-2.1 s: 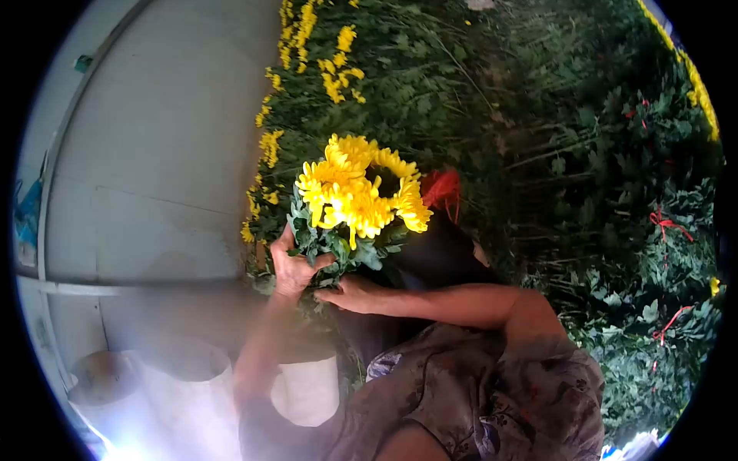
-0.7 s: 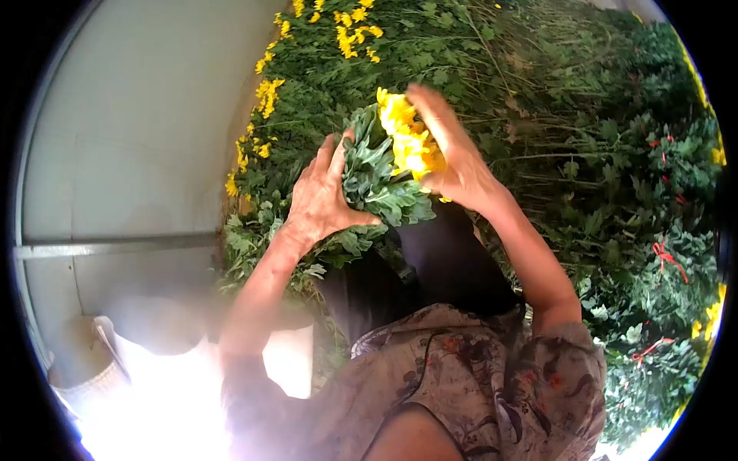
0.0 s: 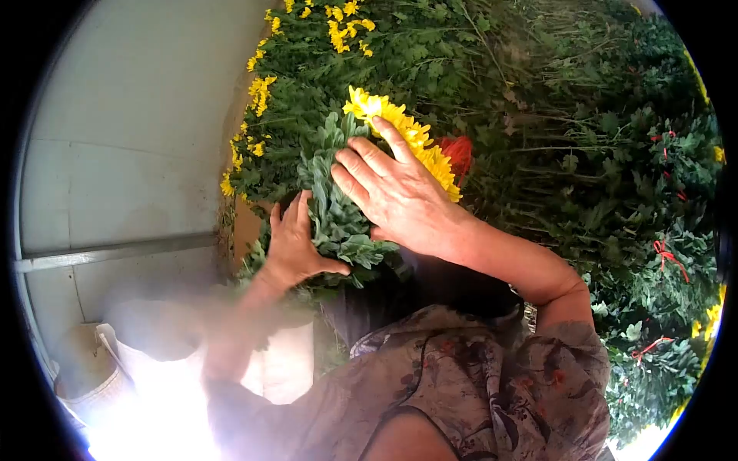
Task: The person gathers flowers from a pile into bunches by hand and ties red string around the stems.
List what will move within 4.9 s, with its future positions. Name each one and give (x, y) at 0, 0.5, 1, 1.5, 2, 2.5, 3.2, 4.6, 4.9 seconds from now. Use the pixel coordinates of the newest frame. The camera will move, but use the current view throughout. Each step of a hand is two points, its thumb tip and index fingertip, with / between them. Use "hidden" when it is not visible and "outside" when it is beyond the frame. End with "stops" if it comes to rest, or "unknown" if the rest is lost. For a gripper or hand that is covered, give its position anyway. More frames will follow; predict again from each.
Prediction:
bunch of yellow chrysanthemums: (352, 202) (370, 197) (366, 196) (370, 189) (276, 157) (246, 135) (259, 128) (249, 133) (258, 133)
bundle of red strings: (455, 156) (455, 156) (455, 156) (455, 156) (455, 156) (444, 159) (463, 160) (480, 144) (448, 160)
left hand: (339, 271)/(302, 188) (351, 233)/(330, 184) (350, 231)/(329, 184) (341, 239)/(325, 181) (271, 223)/(271, 202) (253, 214)/(247, 204) (257, 216)/(252, 193) (249, 219)/(245, 195) (257, 220)/(253, 202)
right hand: (373, 227)/(345, 167) (470, 167)/(476, 148) (478, 136)/(475, 127) (489, 89)/(470, 54) (497, 122)/(491, 127) (443, 140)/(448, 144) (517, 122)/(528, 107) (568, 95)/(552, 91) (478, 146)/(450, 166)

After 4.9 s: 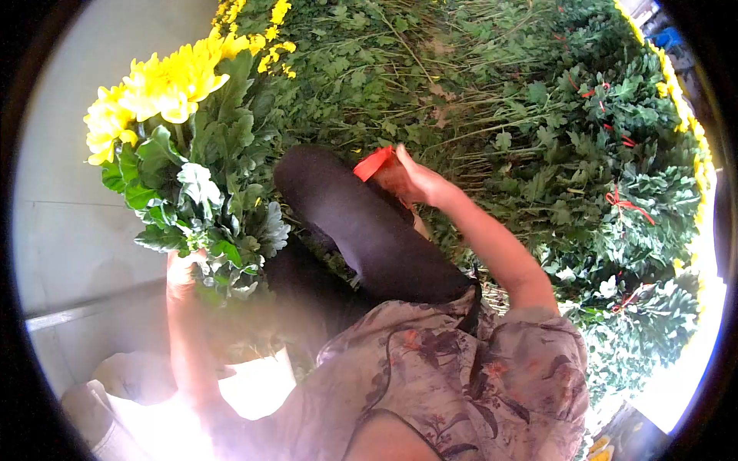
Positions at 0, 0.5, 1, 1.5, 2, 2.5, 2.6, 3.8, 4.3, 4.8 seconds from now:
bunch of yellow chrysanthemums: (190, 173) (184, 193) (195, 186) (203, 177) (208, 173) (209, 175) (209, 174) (252, 220) (275, 262) (282, 250)
bundle of red strings: (374, 164) (463, 120) (302, 194) (422, 190) (395, 170) (398, 175) (396, 174) (330, 215) hidden hidden
single red string: hidden hidden hidden hidden hidden (431, 147) (438, 147) (192, 231) (282, 216) (262, 207)
left hand: (202, 253)/(196, 237) (196, 268)/(182, 233) (198, 270)/(186, 228) (205, 255)/(197, 223) (210, 256)/(203, 225) (216, 261)/(204, 221) (216, 259)/(203, 220) (259, 253)/(255, 193) (302, 245)/(296, 229) (304, 211)/(306, 201)
right hand: (398, 144)/(378, 170) (475, 110)/(465, 110) (417, 176)/(408, 167) (442, 197)/(425, 175) (392, 174)/(388, 185) (426, 155)/(415, 155) (435, 153)/(424, 152) (316, 268)/(308, 267) (259, 203)/(265, 206) (257, 204)/(260, 202)

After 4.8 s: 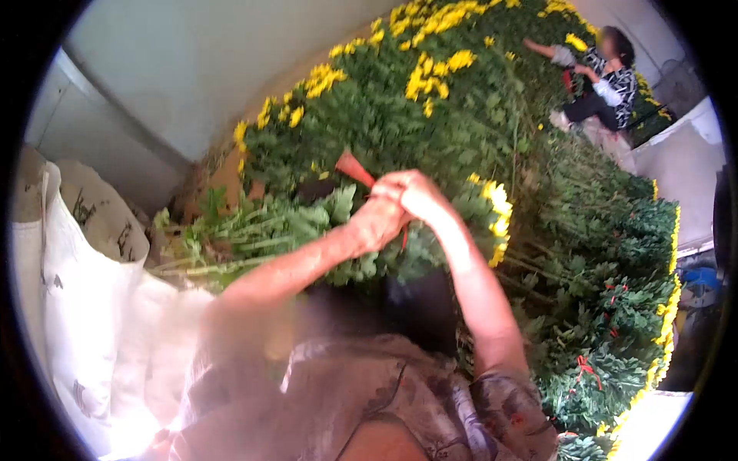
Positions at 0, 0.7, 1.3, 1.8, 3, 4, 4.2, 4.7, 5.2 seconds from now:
bunch of yellow chrysanthemums: (357, 230) (364, 242) (365, 241) (370, 241) (372, 250) (362, 244) (348, 247) (310, 245) (420, 202)
single red string: (375, 188) (403, 201) (404, 209) (398, 224) (401, 232) (412, 230) (405, 229) hidden hidden
left hand: (397, 219)/(403, 213) (406, 188)/(400, 208) (403, 198)/(398, 194) (396, 198)/(377, 206) (399, 227)/(402, 228) (394, 246)/(395, 242) (387, 266)/(388, 258) (341, 304)/(338, 274) (230, 270)/(229, 218)
right hand: (383, 184)/(381, 184) (424, 199)/(422, 199) (410, 203)/(409, 202) (414, 253)/(419, 255) (428, 213)/(417, 217) (420, 224)/(422, 216) (423, 223)/(424, 214) (409, 253)/(404, 214) (504, 236)/(502, 201)

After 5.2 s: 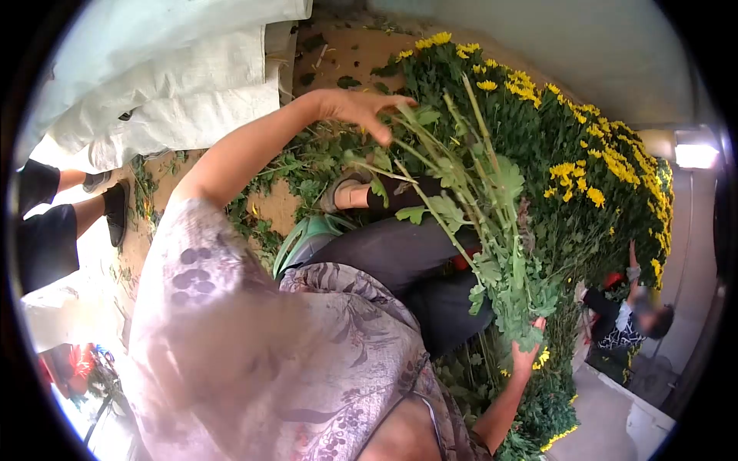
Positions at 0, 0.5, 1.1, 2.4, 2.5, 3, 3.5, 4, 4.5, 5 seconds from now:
bunch of yellow chrysanthemums: (498, 248) (505, 253) (507, 239) (529, 428) (494, 437) (408, 428) (436, 428) hidden hidden hidden
single red string: hidden hidden hidden (519, 456) outside outside (450, 451) hidden hidden hidden
few yellow chrysanthemum stems: hidden hidden hidden hidden hidden hidden hidden hidden (479, 132) (497, 130)
left hand: (388, 151)/(410, 100) (404, 200)/(412, 127) (427, 144)/(426, 151) (533, 162)/(539, 148) (523, 182)/(529, 169) (504, 170)/(502, 161) (507, 163)/(504, 156) (482, 188)/(479, 179) (483, 181)/(478, 171) (520, 119)/(504, 120)
right hand: (520, 330)/(543, 313) (515, 335)/(541, 314) (512, 330)/(537, 311) outside outside outside (404, 397)/(424, 393) (542, 262)/(544, 256) (482, 159)/(507, 152) (501, 160)/(508, 154)

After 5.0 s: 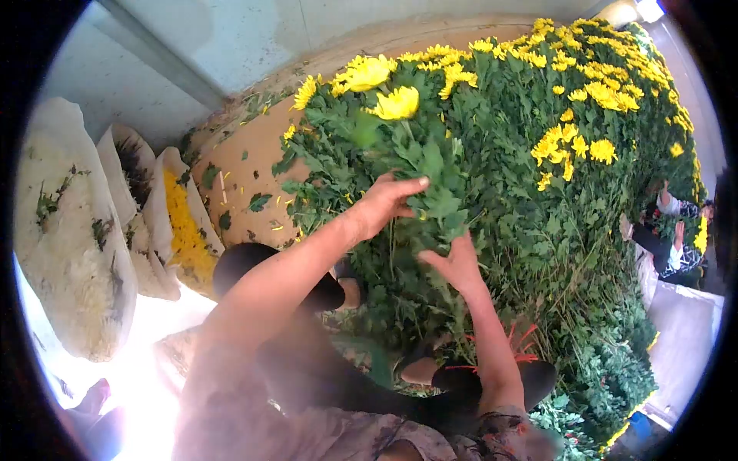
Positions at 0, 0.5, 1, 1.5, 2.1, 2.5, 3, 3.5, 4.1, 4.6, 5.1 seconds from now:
few yellow chrysanthemum stems: (421, 179) (486, 164) (423, 171) (485, 149) (465, 147) hidden hidden hidden hidden hidden hidden
bunch of yellow chrysanthemums: hidden hidden hidden hidden (373, 187) (381, 185) (350, 180) (302, 167) (208, 177) (254, 174) (297, 168)
left hand: (424, 181)/(416, 173) (413, 178)/(403, 178) (418, 205)/(410, 192) (481, 226)/(451, 174) (402, 245)/(396, 233) (387, 300)/(378, 289) (352, 205)/(330, 201) (305, 165)/(298, 179) (196, 170)/(204, 162) (251, 176)/(252, 162) (292, 176)/(299, 165)
right hand: (433, 241)/(444, 217) (480, 208)/(481, 227) (436, 220)/(436, 227) (480, 223)/(492, 205) (392, 166)/(398, 151) (381, 203)/(392, 181) (355, 231)/(367, 215) (377, 187)/(382, 183) (347, 212)/(353, 186) (377, 191)/(387, 175) (406, 206)/(411, 195)

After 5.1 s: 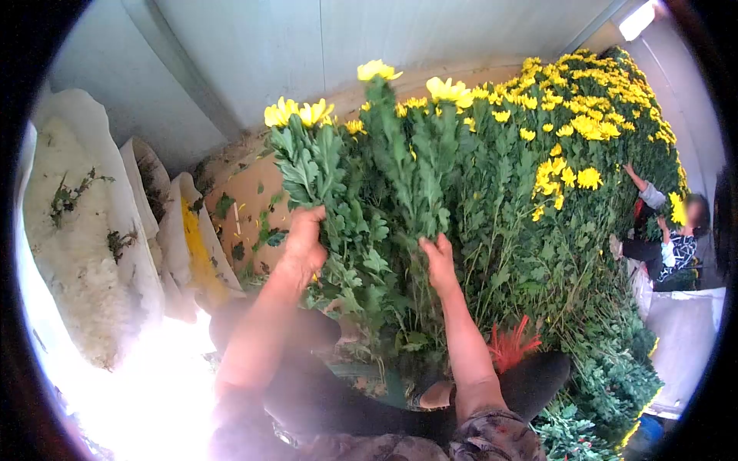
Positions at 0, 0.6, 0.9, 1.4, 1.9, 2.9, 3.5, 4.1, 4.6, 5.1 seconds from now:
bunch of yellow chrysanthemums: (329, 202) (363, 192) (368, 191) (380, 196) (389, 198) (366, 206) (363, 183) (365, 186) (368, 187) (381, 211)
left hand: (329, 208)/(332, 199) (352, 194)/(356, 184) (347, 190)/(350, 181) (367, 207)/(367, 197) (378, 209)/(372, 209) (364, 220)/(370, 212) (360, 186)/(369, 182) (366, 180)/(362, 176) (352, 174)/(362, 167) (376, 197)/(375, 192)
right hand: (423, 238)/(424, 229) (407, 279)/(410, 266) (408, 262)/(406, 257) (392, 258)/(400, 247) (397, 252)/(405, 242) (390, 270)/(392, 252) (489, 240)/(499, 243) (488, 258)/(491, 255) (424, 313)/(435, 311) (430, 272)/(429, 262)

